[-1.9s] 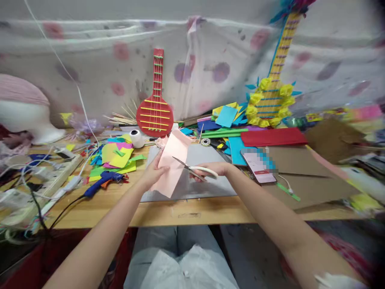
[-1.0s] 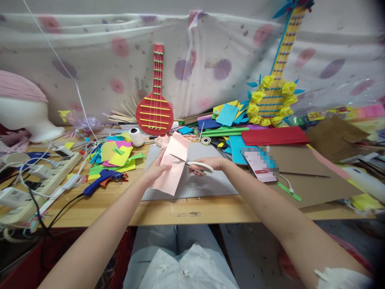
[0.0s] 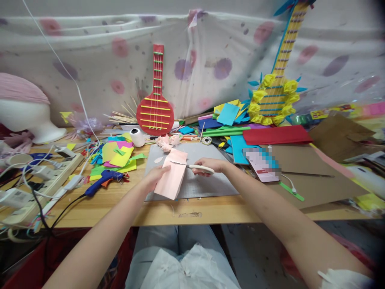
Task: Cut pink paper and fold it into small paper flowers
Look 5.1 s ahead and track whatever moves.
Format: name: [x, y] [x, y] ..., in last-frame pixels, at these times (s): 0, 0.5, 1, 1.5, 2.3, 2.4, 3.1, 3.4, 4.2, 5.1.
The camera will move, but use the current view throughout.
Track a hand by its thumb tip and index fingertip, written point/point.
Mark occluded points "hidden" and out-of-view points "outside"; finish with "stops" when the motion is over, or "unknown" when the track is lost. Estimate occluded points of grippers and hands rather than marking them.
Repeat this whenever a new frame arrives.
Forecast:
white-handled scissors: [192, 167] [191, 168] [189, 168] [188, 169] [210, 157] [210, 158] [214, 159] stops
folded pink paper: [170, 177] [171, 180] [171, 180] [170, 181] [157, 168] [156, 167] [161, 171] [170, 171] [174, 168] [175, 175]
smaller folded pink paper piece: hidden hidden hidden hidden [180, 163] [180, 163] [193, 160] [180, 163] [174, 158] hidden
right hand: [191, 172]/[195, 175] [188, 169]/[193, 179] [186, 171]/[193, 176] [185, 173]/[193, 177] [215, 162]/[217, 155] [212, 159]/[213, 154] [197, 149]/[198, 149] [187, 149]/[188, 147] [182, 152]/[183, 148] [179, 152]/[179, 159]

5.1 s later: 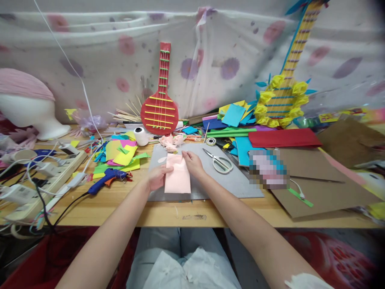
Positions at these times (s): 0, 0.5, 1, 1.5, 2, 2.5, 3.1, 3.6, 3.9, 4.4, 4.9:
white-handled scissors: [218, 161] [218, 161] [218, 161] [218, 161] [218, 161] [218, 161] [216, 160] [216, 160] [209, 159] [193, 157] [198, 161]
folded pink paper: [177, 175] [174, 182] [177, 160] [178, 160] [177, 162] [174, 166] [167, 167] [165, 166] [164, 166] [170, 165] [168, 168]
left hand: [176, 169]/[179, 164] [175, 174]/[181, 170] [166, 155]/[171, 153] [174, 161]/[177, 158] [171, 164]/[175, 161] [180, 158]/[179, 157] [170, 156]/[171, 151] [168, 157]/[169, 154] [167, 158]/[167, 156] [172, 155]/[171, 153] [172, 159]/[174, 157]
right hand: [182, 152]/[182, 160] [168, 161]/[174, 164] [181, 143]/[185, 151] [185, 143]/[185, 150] [182, 150]/[183, 152] [177, 151]/[178, 152] [219, 171]/[224, 163] [218, 165]/[222, 165] unknown

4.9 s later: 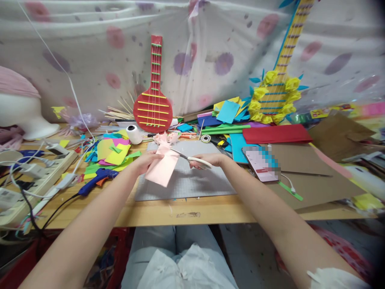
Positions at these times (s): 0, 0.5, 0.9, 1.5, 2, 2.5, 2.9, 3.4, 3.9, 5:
white-handled scissors: [190, 159] [191, 160] [190, 159] [191, 160] [189, 159] [190, 160] [190, 161] [190, 161] [189, 159] [210, 157]
folded pink paper: [162, 167] [162, 167] [161, 168] [162, 169] [170, 172] [170, 172] [170, 173] [172, 176] [172, 173] [176, 161]
left hand: [166, 157]/[168, 156] [165, 158]/[167, 156] [165, 158]/[167, 157] [166, 160]/[167, 159] [174, 161]/[175, 160] [175, 161]/[176, 161] [175, 162]/[176, 161] [177, 163]/[178, 163] [177, 162]/[178, 161] [169, 167]/[180, 169]
right hand: [190, 165]/[192, 169] [189, 162]/[193, 170] [188, 163]/[194, 168] [190, 167]/[193, 169] [188, 167]/[191, 169] [188, 164]/[195, 170] [188, 166]/[194, 171] [188, 167]/[193, 170] [187, 164]/[193, 170] [178, 155]/[176, 153]

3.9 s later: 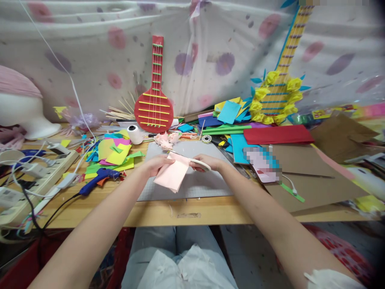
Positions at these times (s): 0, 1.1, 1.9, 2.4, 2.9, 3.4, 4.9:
white-handled scissors: [190, 160] [211, 158] [211, 158] [211, 158] [211, 158] [207, 158] [180, 161]
folded pink paper: [172, 173] [176, 161] [172, 156] [126, 144] [136, 147] [149, 155] [148, 154]
left hand: [177, 162]/[179, 161] [169, 167]/[181, 169] [174, 158]/[174, 154] [132, 148]/[130, 142] [141, 150]/[140, 143] [152, 158]/[152, 151] [151, 156]/[153, 150]
right hand: [188, 164]/[193, 170] [179, 155]/[176, 153] [177, 153]/[176, 150] [165, 159]/[168, 159] [191, 152]/[189, 151] [213, 164]/[216, 160] [189, 148]/[180, 170]

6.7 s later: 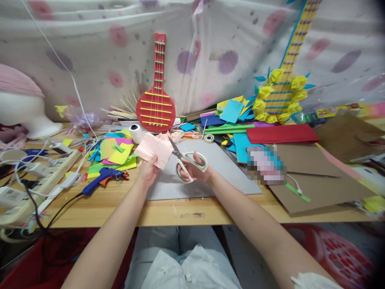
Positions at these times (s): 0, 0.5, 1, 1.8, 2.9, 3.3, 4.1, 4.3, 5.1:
white-handled scissors: [183, 161] [185, 163] [184, 157] [182, 156] [192, 159] [183, 165] [180, 163] [179, 164] [185, 164]
folded pink paper: [153, 151] [155, 153] [161, 153] [163, 156] [149, 157] [145, 157] [149, 155] [148, 154] [153, 154]
left hand: [158, 154]/[155, 146] [158, 157]/[154, 148] [165, 156]/[165, 151] [166, 159]/[166, 155] [152, 160]/[152, 152] [151, 158]/[149, 153] [154, 158]/[154, 155] [154, 157]/[155, 153] [156, 158]/[154, 150]
right hand: [194, 150]/[181, 169] [188, 155]/[184, 171] [188, 146]/[181, 164] [184, 149]/[180, 164] [196, 151]/[190, 167] [188, 155]/[181, 176] [187, 152]/[178, 175] [187, 154]/[177, 176] [194, 152]/[181, 174]

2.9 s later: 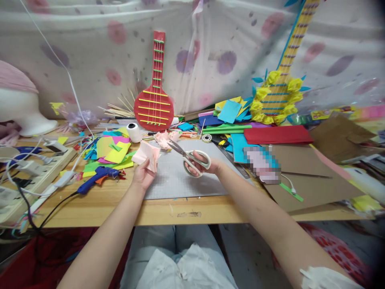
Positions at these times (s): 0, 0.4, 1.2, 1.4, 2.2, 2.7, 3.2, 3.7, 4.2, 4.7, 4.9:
white-handled scissors: [189, 158] [180, 164] [177, 162] [176, 164] [182, 163] [182, 164] [187, 168] [188, 165] [185, 168] stops
right hand: [194, 151]/[187, 167] [186, 154]/[179, 175] [185, 151]/[175, 174] [184, 153]/[174, 175] [192, 152]/[179, 174] [188, 156]/[180, 172] [198, 161]/[185, 180] [202, 158]/[187, 177] [198, 160]/[185, 180] [195, 161]/[182, 179] [195, 161]/[182, 179]

